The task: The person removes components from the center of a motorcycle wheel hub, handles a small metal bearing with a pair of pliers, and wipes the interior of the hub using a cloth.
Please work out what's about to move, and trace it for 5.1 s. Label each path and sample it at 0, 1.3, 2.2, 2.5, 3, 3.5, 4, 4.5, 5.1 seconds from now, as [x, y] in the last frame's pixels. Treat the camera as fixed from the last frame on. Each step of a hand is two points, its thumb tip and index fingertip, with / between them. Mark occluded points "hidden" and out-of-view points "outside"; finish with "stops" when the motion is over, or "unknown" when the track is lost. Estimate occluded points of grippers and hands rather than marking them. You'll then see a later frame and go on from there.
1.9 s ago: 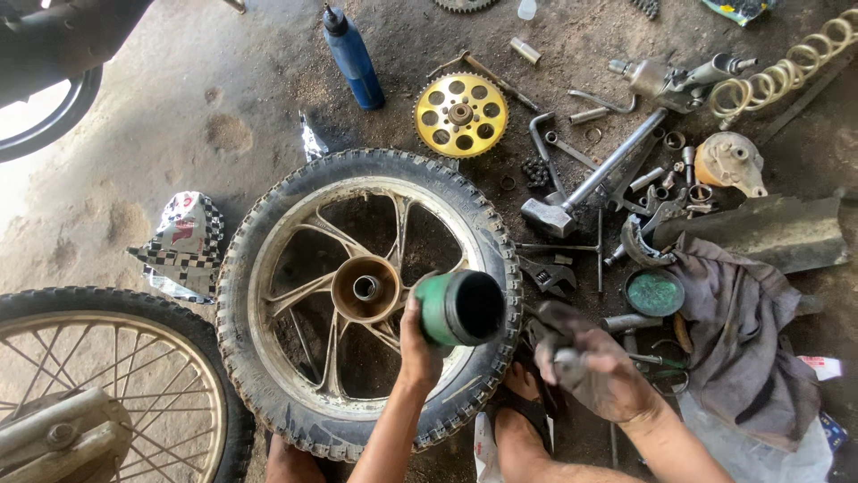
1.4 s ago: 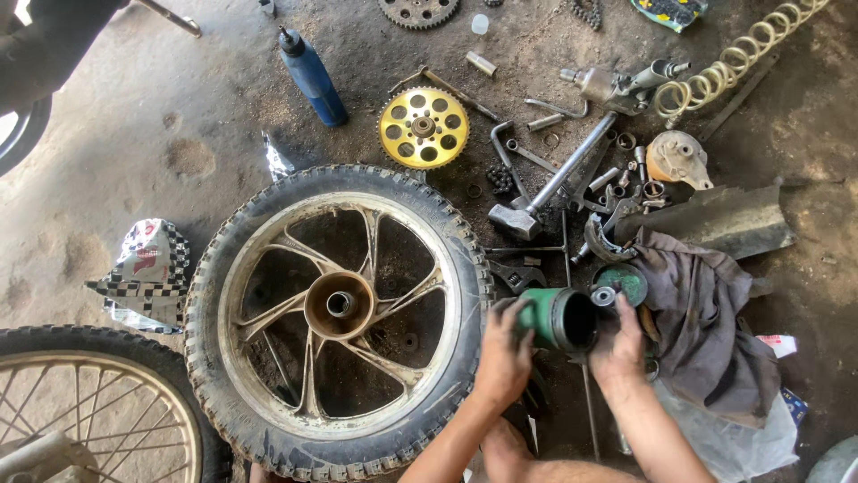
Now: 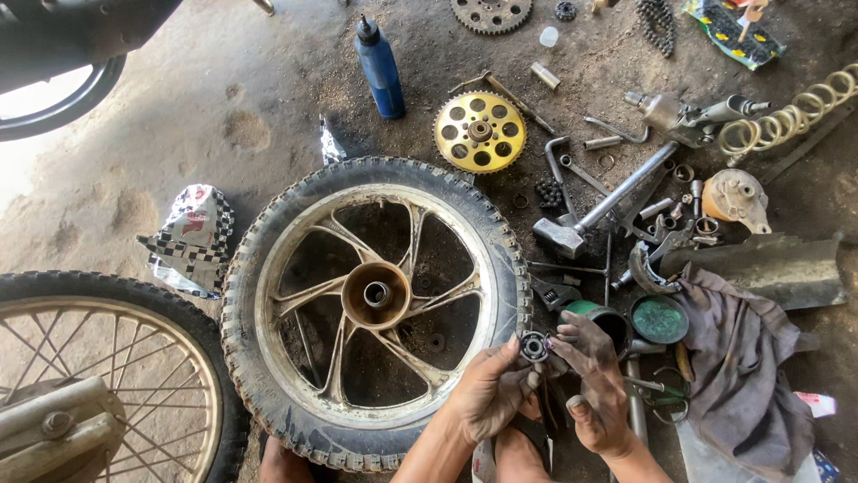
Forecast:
small metal ball bearing: [534, 346] [527, 341] [541, 367] [530, 355] [536, 364] [527, 348] [518, 339] [524, 346] [526, 349]
left hand: [518, 341]/[536, 347] [513, 338]/[526, 342] [527, 356]/[544, 363] [515, 344]/[531, 353] [520, 352]/[536, 357] [513, 343]/[528, 347] [514, 354]/[507, 317] [532, 367]/[506, 344] [529, 371]/[504, 347]
right hand: [580, 404]/[552, 344] [601, 401]/[551, 351] [613, 384]/[543, 344] [643, 382]/[552, 386] [598, 389]/[530, 340] [613, 401]/[544, 358] [602, 392]/[537, 341] [574, 405]/[541, 320] [607, 374]/[534, 336]

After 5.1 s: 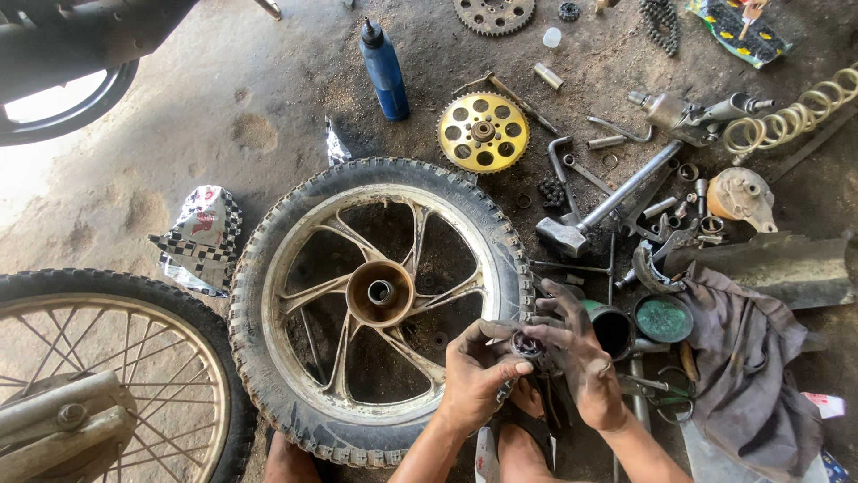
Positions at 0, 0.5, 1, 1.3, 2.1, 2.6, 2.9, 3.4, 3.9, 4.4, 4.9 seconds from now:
small metal ball bearing: [526, 345] [510, 336] [499, 338] [507, 339] [506, 335] [498, 333] [498, 340] [509, 344] [510, 343] [503, 335] [503, 339]
left hand: [529, 366]/[504, 343] [519, 349]/[495, 340] [510, 350]/[484, 346] [518, 360]/[491, 344] [514, 345]/[494, 342] [503, 347]/[484, 349] [503, 344]/[481, 354] [517, 358]/[495, 349] [518, 361]/[493, 344] [513, 350]/[490, 336] [511, 355]/[488, 342]
right hand: [604, 367]/[533, 330] [591, 395]/[521, 334] [570, 393]/[527, 319] [557, 394]/[519, 328] [570, 385]/[511, 330] [556, 401]/[501, 349] [554, 393]/[514, 339] [552, 387]/[506, 341] [560, 378]/[530, 321] [547, 398]/[524, 340] [540, 386]/[520, 336]

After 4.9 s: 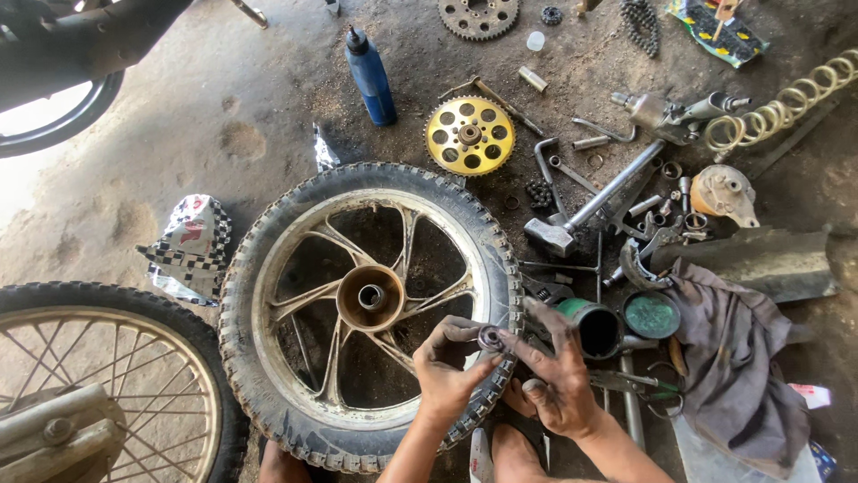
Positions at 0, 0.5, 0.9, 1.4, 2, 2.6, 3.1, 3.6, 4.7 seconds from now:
small metal ball bearing: [491, 338] [453, 317] [462, 323] [482, 334] [497, 355] [491, 342] [480, 334] [488, 343] [482, 338]
left hand: [499, 354]/[477, 342] [459, 330]/[438, 319] [469, 334]/[449, 324] [487, 353]/[468, 331] [484, 366]/[496, 342] [495, 364]/[473, 342] [484, 348]/[471, 346] [495, 357]/[472, 346] [489, 357]/[467, 340]
right hand: [528, 383]/[508, 335] [581, 378]/[597, 339] [600, 362]/[604, 351] [565, 371]/[542, 337] [536, 378]/[499, 343] [545, 390]/[502, 340] [545, 400]/[491, 345] [537, 383]/[487, 333] [557, 374]/[513, 329]

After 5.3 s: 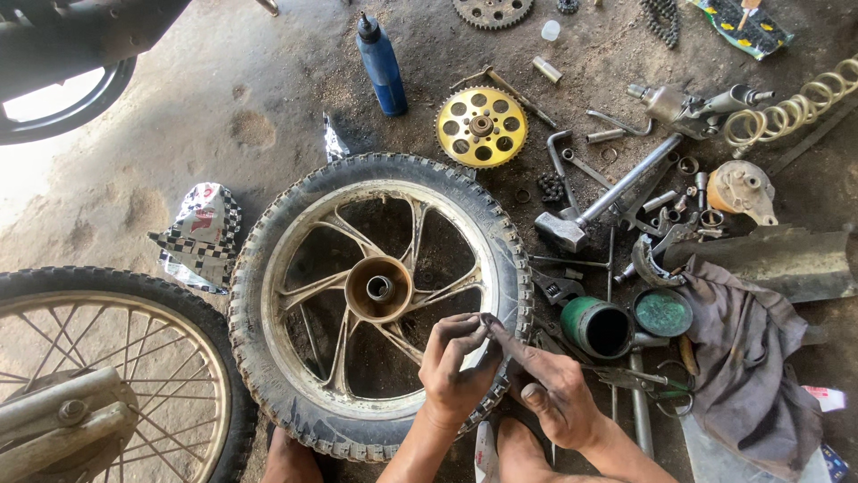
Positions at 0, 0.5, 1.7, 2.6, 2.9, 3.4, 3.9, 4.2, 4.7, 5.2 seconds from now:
small metal ball bearing: [489, 325] [513, 344] [501, 338] [493, 335] [496, 334] [500, 338] [508, 342] [513, 345] [514, 350] [499, 331]
left hand: [497, 339]/[483, 333] [501, 355]/[506, 336] [495, 356]/[489, 330] [486, 345]/[484, 329] [488, 345]/[485, 328] [496, 352]/[490, 333] [500, 354]/[501, 337] [508, 361]/[503, 341] [505, 363]/[508, 345] [491, 344]/[495, 322]
right hand: [538, 391]/[499, 335] [561, 377]/[515, 322] [569, 374]/[516, 329] [536, 383]/[512, 330] [544, 379]/[517, 325] [507, 363]/[513, 333] [511, 358]/[518, 345] [509, 357]/[510, 346] [503, 364]/[528, 348] [496, 333]/[509, 323]

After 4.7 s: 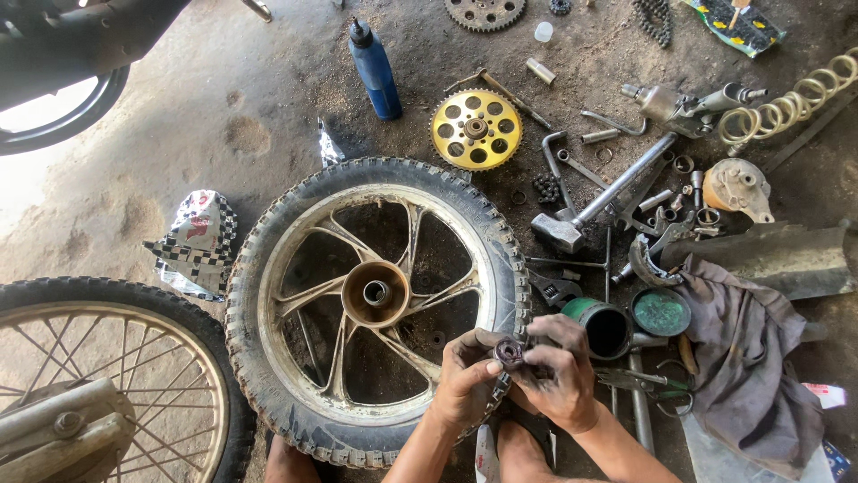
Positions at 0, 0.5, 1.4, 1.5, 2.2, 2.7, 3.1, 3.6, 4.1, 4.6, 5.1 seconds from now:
small metal ball bearing: [509, 353] [494, 334] [445, 312] [447, 318] [425, 302] [425, 279] [405, 336] [395, 345] [386, 338] [381, 333] [383, 348]
left hand: [501, 366]/[504, 348] [487, 347]/[490, 325] [472, 347]/[427, 292] [470, 357]/[423, 303] [454, 339]/[347, 274] [443, 348]/[344, 288] [271, 431]/[236, 300] [217, 409]/[220, 289] [217, 412]/[230, 283] [202, 417]/[218, 283] [193, 394]/[192, 285]
right hand: [499, 367]/[524, 351] [491, 337]/[504, 327] [460, 299]/[472, 238] [445, 317]/[447, 256] [439, 295]/[432, 249] [427, 293]/[431, 239] [389, 354]/[397, 294] [383, 356]/[391, 303] [372, 350]/[382, 294] [360, 351]/[366, 296] [376, 364]/[379, 306]

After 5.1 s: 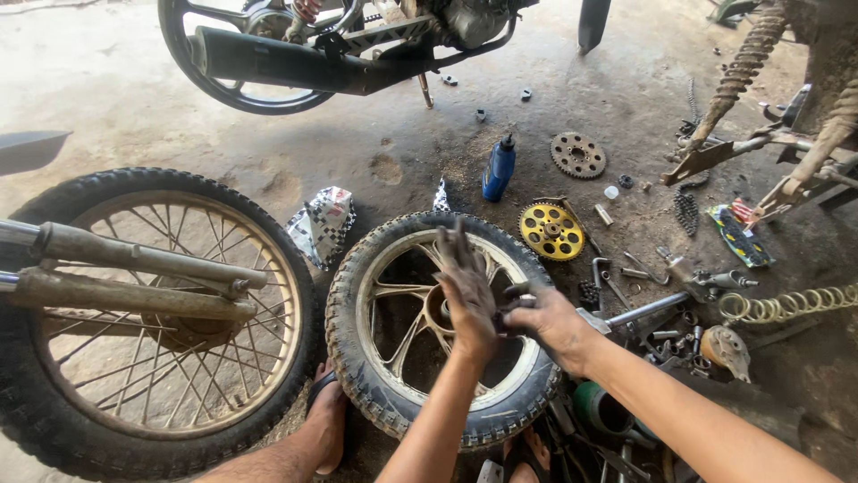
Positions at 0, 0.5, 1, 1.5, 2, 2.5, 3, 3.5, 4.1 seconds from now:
small metal ball bearing: [503, 319] [533, 277] [521, 287] [521, 299] [510, 283] [485, 272] [483, 272] [487, 276] [509, 284]
left hand: [427, 277]/[431, 225] [479, 292]/[486, 242] [534, 306]/[519, 275] [514, 307]/[520, 291] [522, 297]/[493, 281] [495, 274]/[482, 284] [493, 271]/[482, 290] [488, 272]/[485, 284] [517, 286]/[504, 284]
right hand: [501, 324]/[505, 294] [527, 281]/[535, 260] [526, 284]/[531, 266] [559, 305]/[519, 286] [557, 288]/[516, 274] [547, 291]/[497, 265] [522, 317]/[493, 273] [499, 324]/[498, 282] [516, 295]/[521, 259]

